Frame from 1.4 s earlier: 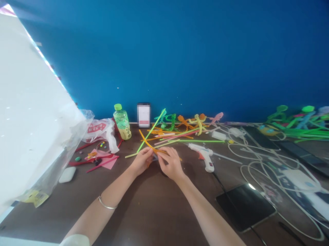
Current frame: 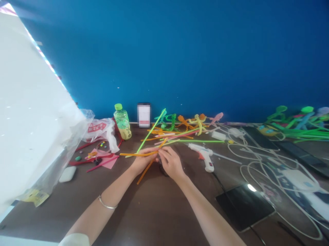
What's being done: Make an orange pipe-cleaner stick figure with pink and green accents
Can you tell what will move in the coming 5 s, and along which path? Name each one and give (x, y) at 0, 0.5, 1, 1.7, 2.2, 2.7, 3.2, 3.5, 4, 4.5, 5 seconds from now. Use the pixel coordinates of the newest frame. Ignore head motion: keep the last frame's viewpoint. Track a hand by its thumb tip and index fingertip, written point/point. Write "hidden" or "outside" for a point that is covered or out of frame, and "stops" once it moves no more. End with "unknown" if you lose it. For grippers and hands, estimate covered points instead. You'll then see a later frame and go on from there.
orange pipe cleaners twisted together: (156, 152) (156, 154) (156, 155) (155, 152) (155, 152) (153, 150) (158, 162) (160, 176) (157, 178) (156, 160) (155, 154)
left hand: (156, 155)/(158, 149) (158, 156)/(161, 149) (158, 157)/(160, 152) (156, 151)/(158, 152) (156, 151)/(157, 154) (152, 148)/(152, 154) (157, 164)/(157, 165) (157, 177)/(160, 177) (151, 180)/(155, 178) (157, 163)/(158, 164) (157, 153)/(153, 159)
right hand: (161, 154)/(156, 152) (161, 154)/(159, 155) (161, 155)/(159, 155) (162, 153)/(159, 154) (162, 153)/(161, 153) (162, 153)/(158, 151) (162, 157)/(163, 157) (168, 167)/(167, 167) (169, 173)/(169, 175) (160, 152)/(160, 157) (162, 159)/(159, 159)

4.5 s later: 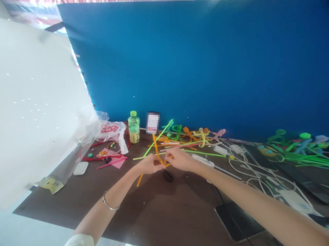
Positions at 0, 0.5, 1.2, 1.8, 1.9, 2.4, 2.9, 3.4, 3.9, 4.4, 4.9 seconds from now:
orange pipe cleaners twisted together: (164, 165) (164, 159) (167, 160) (168, 161) (168, 160) (165, 161) (167, 161) (168, 161) (172, 160) (171, 157) (173, 157)
left hand: (165, 168)/(165, 168) (166, 158)/(161, 164) (166, 158)/(166, 166) (168, 167)/(168, 173) (166, 165)/(167, 172) (164, 161)/(165, 161) (163, 167)/(167, 159) (161, 162)/(167, 162) (168, 163)/(173, 161) (172, 155)/(169, 161) (168, 160)/(172, 156)
right hand: (168, 158)/(168, 162) (170, 164)/(167, 164) (170, 160)/(168, 161) (170, 159)/(171, 162) (169, 159)/(170, 162) (166, 163)/(166, 165) (167, 160)/(169, 167) (167, 163)/(169, 169) (171, 158)/(172, 162) (172, 157)/(171, 159) (173, 158)/(175, 160)

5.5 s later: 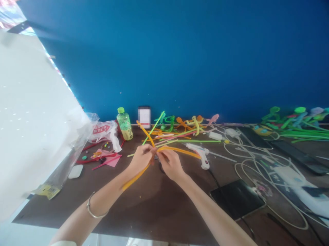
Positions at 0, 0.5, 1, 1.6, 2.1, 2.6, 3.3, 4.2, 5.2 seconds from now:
orange pipe cleaners twisted together: (156, 150) (160, 150) (158, 151) (158, 157) (157, 159) (157, 158) (157, 154) (155, 155) (153, 150)
left hand: (158, 148)/(156, 155) (156, 159)/(159, 151) (152, 155)/(158, 152) (154, 151)/(157, 150) (158, 154)/(164, 150) (161, 161)/(161, 150) (156, 153)/(159, 153) (154, 160)/(154, 147) (150, 153)/(152, 162)
right hand: (158, 152)/(159, 159) (158, 152)/(160, 158) (160, 154)/(160, 149) (159, 152)/(158, 152) (158, 153)/(160, 153) (160, 149)/(162, 148) (162, 145)/(162, 145) (158, 147)/(159, 146) (154, 152)/(155, 154)

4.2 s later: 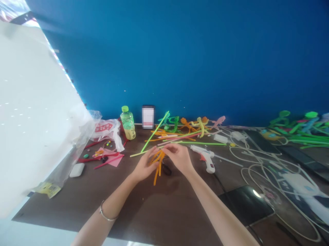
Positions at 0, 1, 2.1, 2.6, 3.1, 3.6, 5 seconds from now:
orange pipe cleaners twisted together: (160, 157) (157, 151) (160, 158) (162, 157) (163, 159) (163, 160) (162, 157)
left hand: (158, 162)/(158, 148) (154, 154)/(156, 163) (156, 157)/(161, 164) (159, 161)/(163, 161) (161, 162)/(164, 166) (162, 164)/(164, 168) (157, 164)/(159, 152)
right hand: (163, 148)/(164, 148) (158, 154)/(159, 155) (166, 156)/(163, 152) (166, 157)/(167, 153) (169, 154)/(166, 156) stops

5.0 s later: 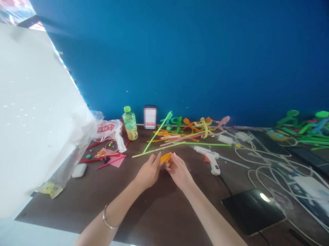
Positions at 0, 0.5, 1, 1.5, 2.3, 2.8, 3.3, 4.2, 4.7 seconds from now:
left hand: (160, 165)/(162, 153) (160, 164)/(164, 155) (159, 163)/(161, 150) (157, 165)/(162, 152) (157, 163)/(161, 151) (157, 163)/(163, 153) (160, 163)/(163, 157) (162, 160)/(162, 168) (162, 161)/(161, 169)

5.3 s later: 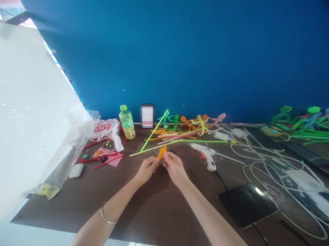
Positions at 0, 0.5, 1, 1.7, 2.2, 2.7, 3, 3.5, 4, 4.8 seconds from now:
left hand: (159, 159)/(159, 167) (160, 160)/(158, 168) (160, 159)/(163, 165) (157, 158)/(161, 159) (158, 159)/(162, 162) (158, 158)/(161, 161) (159, 158)/(163, 159) (158, 157)/(158, 165) (160, 161)/(159, 167) (159, 162)/(162, 163)

